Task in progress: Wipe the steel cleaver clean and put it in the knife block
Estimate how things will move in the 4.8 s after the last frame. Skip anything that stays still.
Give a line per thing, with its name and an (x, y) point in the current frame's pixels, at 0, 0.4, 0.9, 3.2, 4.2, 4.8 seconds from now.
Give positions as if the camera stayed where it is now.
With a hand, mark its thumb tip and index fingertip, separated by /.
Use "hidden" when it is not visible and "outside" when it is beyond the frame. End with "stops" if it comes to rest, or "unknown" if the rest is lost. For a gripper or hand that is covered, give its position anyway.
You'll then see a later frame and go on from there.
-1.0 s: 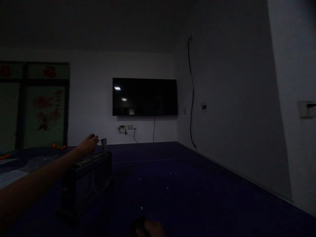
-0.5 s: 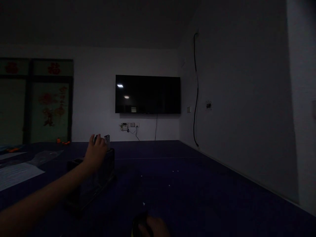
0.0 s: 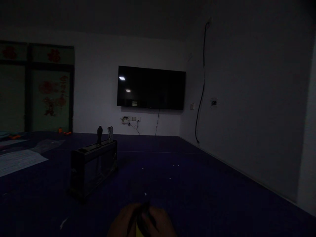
black knife block with knives: (95, 167) (95, 167) (95, 167) (113, 162) hidden (199, 169)
yellow and gray cloth: (142, 223) (137, 230) (138, 231) (139, 220) stops
right hand: (143, 213)/(141, 220) (140, 213)/(140, 224) (140, 215)/(139, 223) (162, 148)/(161, 145) unknown

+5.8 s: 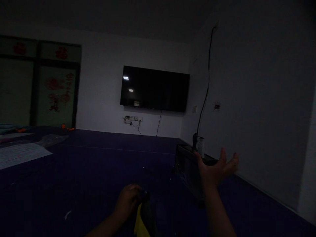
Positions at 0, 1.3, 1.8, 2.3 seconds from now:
yellow and gray cloth: (145, 217) (243, 198) (219, 202) (225, 204)
left hand: (136, 199)/(140, 202) (134, 201)/(141, 204) (136, 201)/(142, 204) (141, 200)/(148, 187)
right hand: (197, 152)/(222, 149) (241, 160)/(238, 161) (214, 172)/(210, 173) (174, 149)/(169, 154)

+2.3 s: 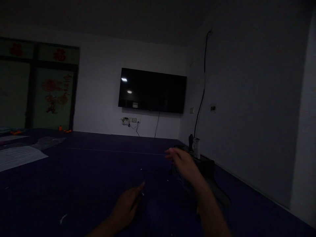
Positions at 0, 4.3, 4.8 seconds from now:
left hand: (137, 201)/(144, 188) outside/(147, 224) (145, 235)/(145, 222)

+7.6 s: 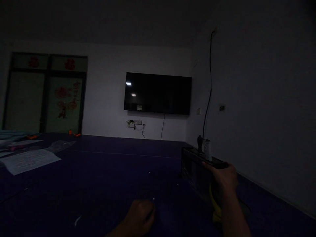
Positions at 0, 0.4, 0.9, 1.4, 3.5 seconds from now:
black knife block with knives: (203, 176) (190, 171) (156, 171) (140, 179) (105, 165)
yellow and gray cloth: (220, 209) (220, 209) (220, 209) (220, 209) (200, 194)
left hand: (151, 213)/(154, 217) (150, 211)/(154, 214) (130, 170)/(125, 163) unknown
right hand: (203, 161)/(220, 161) (190, 156)/(206, 152) (165, 155)/(173, 146) (154, 159)/(158, 148) (188, 165)/(188, 162)

